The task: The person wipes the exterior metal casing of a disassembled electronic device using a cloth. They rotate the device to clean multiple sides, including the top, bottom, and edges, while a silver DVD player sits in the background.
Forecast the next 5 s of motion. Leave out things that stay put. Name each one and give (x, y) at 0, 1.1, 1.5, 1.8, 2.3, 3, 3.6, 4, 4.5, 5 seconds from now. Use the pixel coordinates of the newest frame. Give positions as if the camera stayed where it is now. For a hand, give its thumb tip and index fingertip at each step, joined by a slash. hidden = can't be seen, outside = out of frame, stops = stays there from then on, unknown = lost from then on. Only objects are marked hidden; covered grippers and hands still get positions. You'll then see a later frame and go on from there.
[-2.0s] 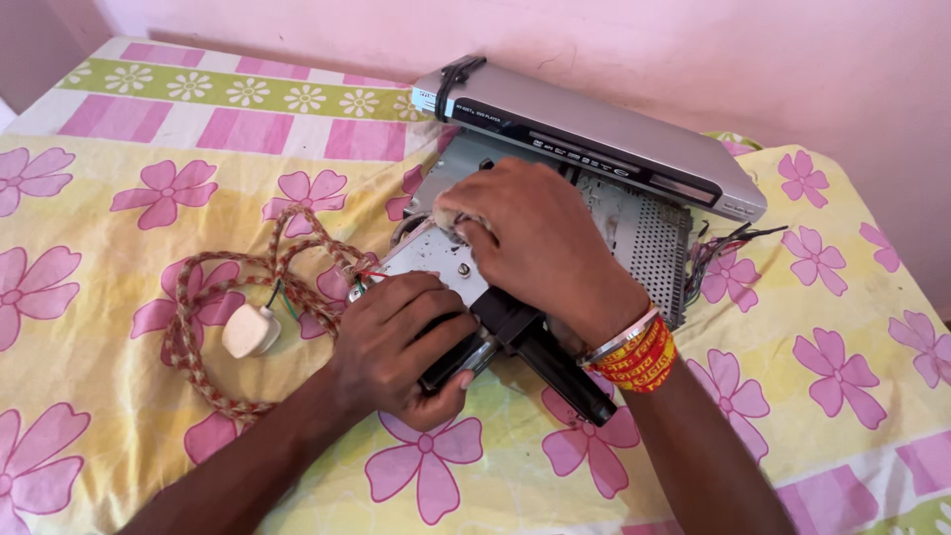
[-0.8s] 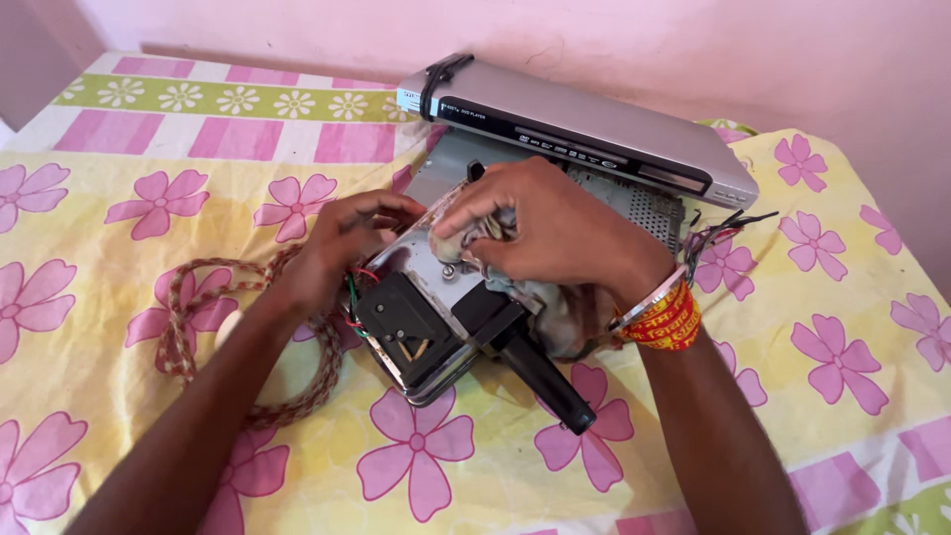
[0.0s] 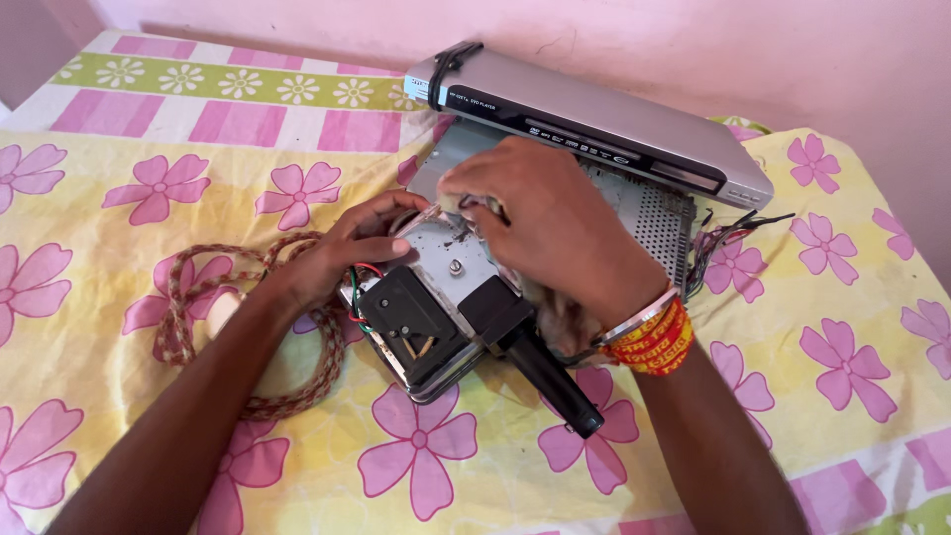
crumpled grey-green cloth: (502, 245) (444, 227) (575, 151) (548, 211) (606, 234) (528, 174) (555, 170) (534, 170) (511, 173) (419, 201)
left hand: (406, 248)/(430, 214) (394, 246)/(428, 211) (397, 247)/(431, 211) (398, 247)/(432, 212) (400, 244)/(434, 210) (397, 246)/(432, 211) (397, 245)/(431, 211) (396, 246)/(431, 212) (395, 247)/(429, 214) (380, 235)/(420, 222)
right hand: (472, 211)/(445, 187) (456, 230)/(426, 219) (605, 47)/(611, 30) (513, 149)/(513, 90) (617, 198)/(576, 127) (547, 205)/(531, 168) (545, 191)/(551, 183) (549, 192)/(527, 170) (534, 205)/(512, 184) (477, 232)/(428, 222)

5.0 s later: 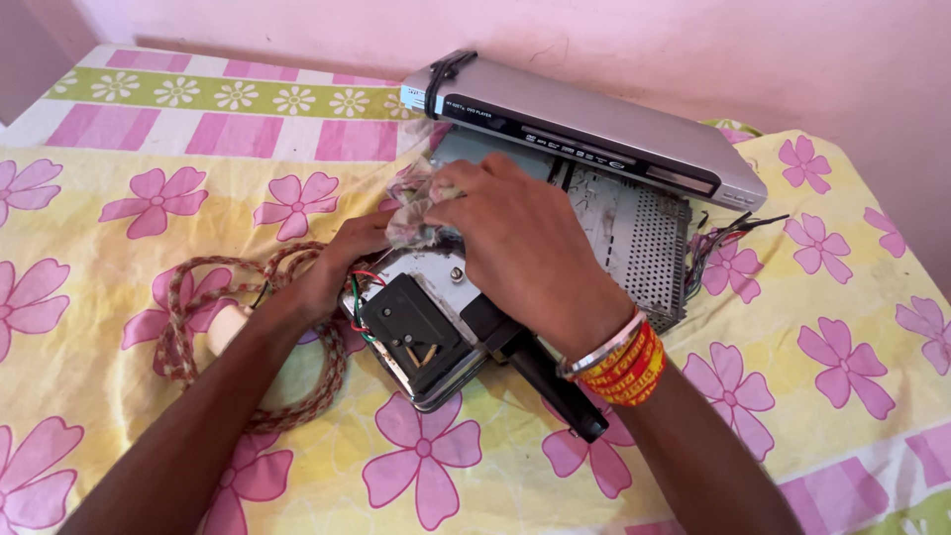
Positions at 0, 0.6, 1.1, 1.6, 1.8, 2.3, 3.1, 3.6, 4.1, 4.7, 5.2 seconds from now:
crumpled grey-green cloth: (421, 211) (419, 246) (431, 227) (406, 233) (438, 239) (443, 240) (413, 250) (419, 255) (415, 249) (427, 247) (411, 246)
left hand: (381, 245)/(421, 231) (388, 228)/(423, 239) (391, 220)/(427, 235) (381, 229)/(410, 243) (379, 233)/(423, 225) (385, 229)/(426, 226) (379, 225)/(424, 222) (381, 226)/(426, 224) (382, 225)/(423, 223) (387, 220)/(431, 220) (377, 219)/(421, 228)
right hand: (478, 241)/(429, 232) (464, 282)/(435, 280) (473, 256)/(450, 246) (442, 278)/(413, 251) (464, 274)/(453, 265) (464, 263)/(455, 251) (451, 279)/(424, 281) (444, 292)/(440, 285) (437, 286)/(447, 287) (458, 276)/(440, 269) (453, 282)/(420, 276)

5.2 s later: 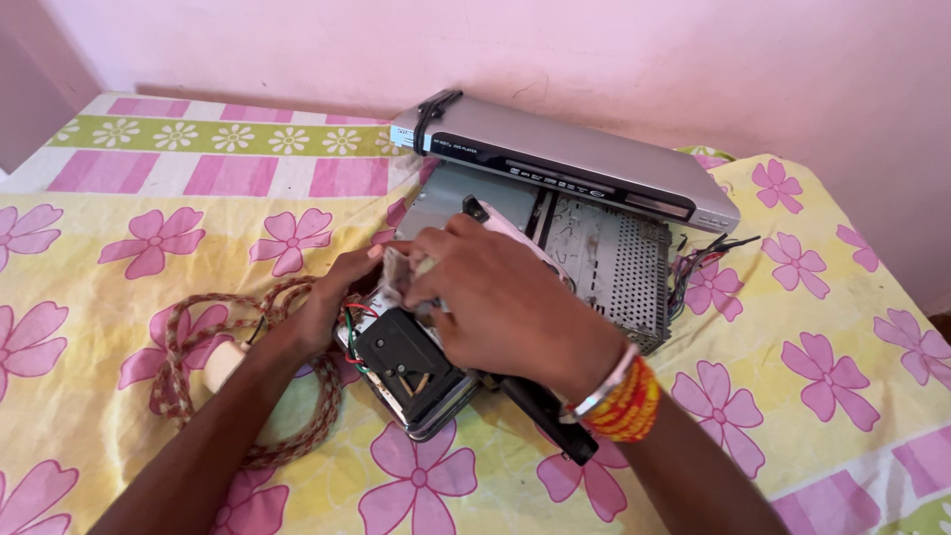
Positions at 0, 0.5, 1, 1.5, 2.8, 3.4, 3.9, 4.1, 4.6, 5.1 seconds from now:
crumpled grey-green cloth: (406, 278) (402, 278) (434, 282) (514, 216) (591, 290) (585, 296) (564, 318) (580, 291) (589, 282) (547, 342)
right hand: (448, 311)/(415, 306) (447, 316)/(413, 310) (479, 299)/(438, 295) (526, 231)/(512, 210) (574, 313)/(583, 300) (566, 321)/(578, 309) (554, 335)/(564, 328) (565, 316)/(576, 310) (573, 300)/(584, 281) (524, 440)/(545, 329)

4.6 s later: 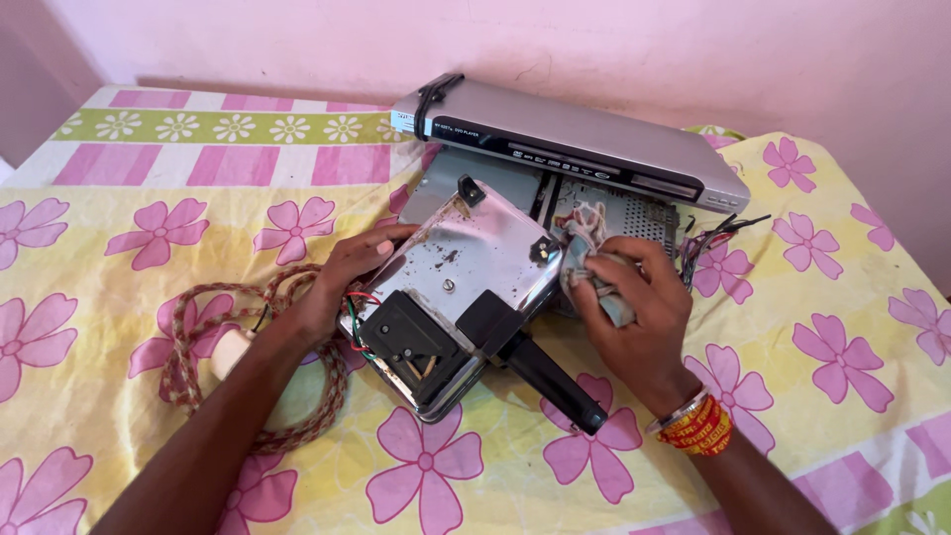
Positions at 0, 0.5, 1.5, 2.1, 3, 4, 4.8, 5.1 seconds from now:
metal sandwich toaster with black handles: (452, 297) (454, 299) (466, 247) (457, 264) (443, 268) stops
crumpled grey-green cloth: (593, 265) (551, 326) (527, 388) (507, 403) (449, 221) (450, 167) (417, 164) (486, 190)
left hand: (389, 250)/(424, 236) (383, 239)/(417, 234) (377, 283)/(370, 196) (415, 285)/(398, 207) (410, 284)/(398, 210) (417, 284)/(395, 210) (414, 281)/(396, 214) (410, 279)/(397, 210)
right hand: (577, 284)/(588, 264) (530, 422)/(549, 312) (582, 389)/(521, 322) (552, 373)/(523, 353) (442, 253)/(417, 210) (431, 186)/(399, 147) (419, 171)/(402, 145) (479, 207)/(453, 183)

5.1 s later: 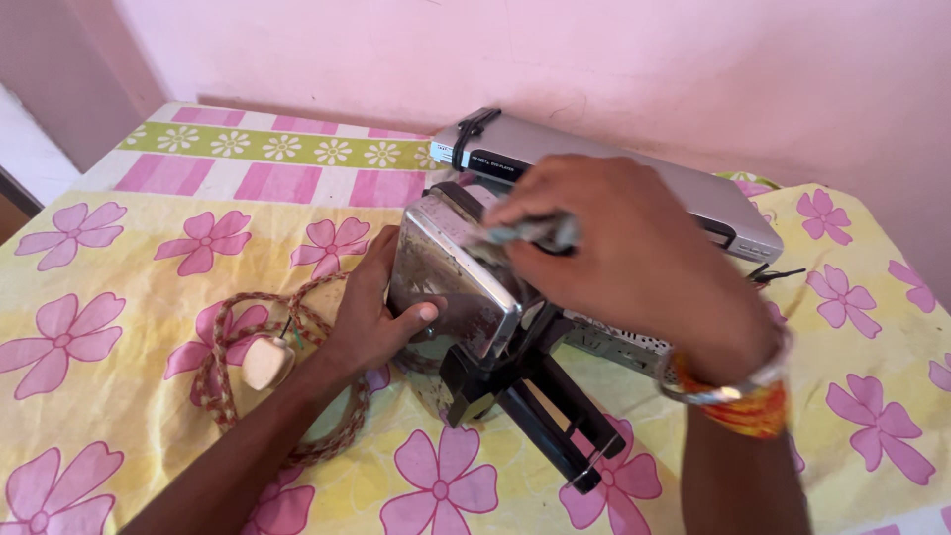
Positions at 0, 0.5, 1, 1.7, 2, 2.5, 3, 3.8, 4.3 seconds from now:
crumpled grey-green cloth: (528, 232) (482, 209) (478, 201) (467, 190) (505, 212) (507, 217) (470, 204) (510, 223) (517, 221)
right hand: (518, 247)/(494, 222) (473, 217)/(467, 180) (468, 214)/(450, 187) (509, 222)/(451, 196) (532, 235)/(477, 216) (555, 239)/(489, 230) (501, 225)/(450, 211) (524, 234)/(483, 224) (518, 241)/(488, 223)

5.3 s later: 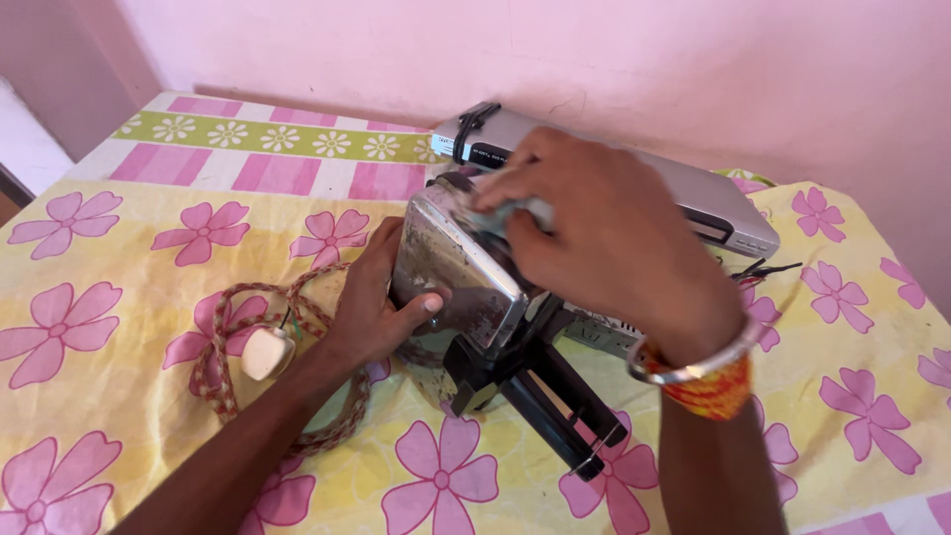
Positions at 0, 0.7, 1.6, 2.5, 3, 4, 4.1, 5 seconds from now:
metal sandwich toaster with black handles: (477, 285) (480, 281) (497, 280) (509, 265) (509, 273) (519, 274) stops
crumpled grey-green cloth: (505, 205) (539, 220) (522, 170) (550, 168) (527, 203) (495, 251) (519, 215) (501, 242)
left hand: (447, 301)/(433, 228) (448, 295)/(433, 225) (456, 303)/(432, 211) (460, 364)/(445, 214) (445, 363)/(438, 217) (454, 362)/(446, 224) (454, 365)/(445, 225) (454, 361)/(433, 215)
right hand: (531, 217)/(486, 209) (561, 232)/(519, 232) (493, 219)/(489, 148) (529, 199)/(530, 157) (527, 225)/(511, 181) (499, 266)/(477, 238) (522, 235)/(504, 205) (511, 260)/(483, 225)

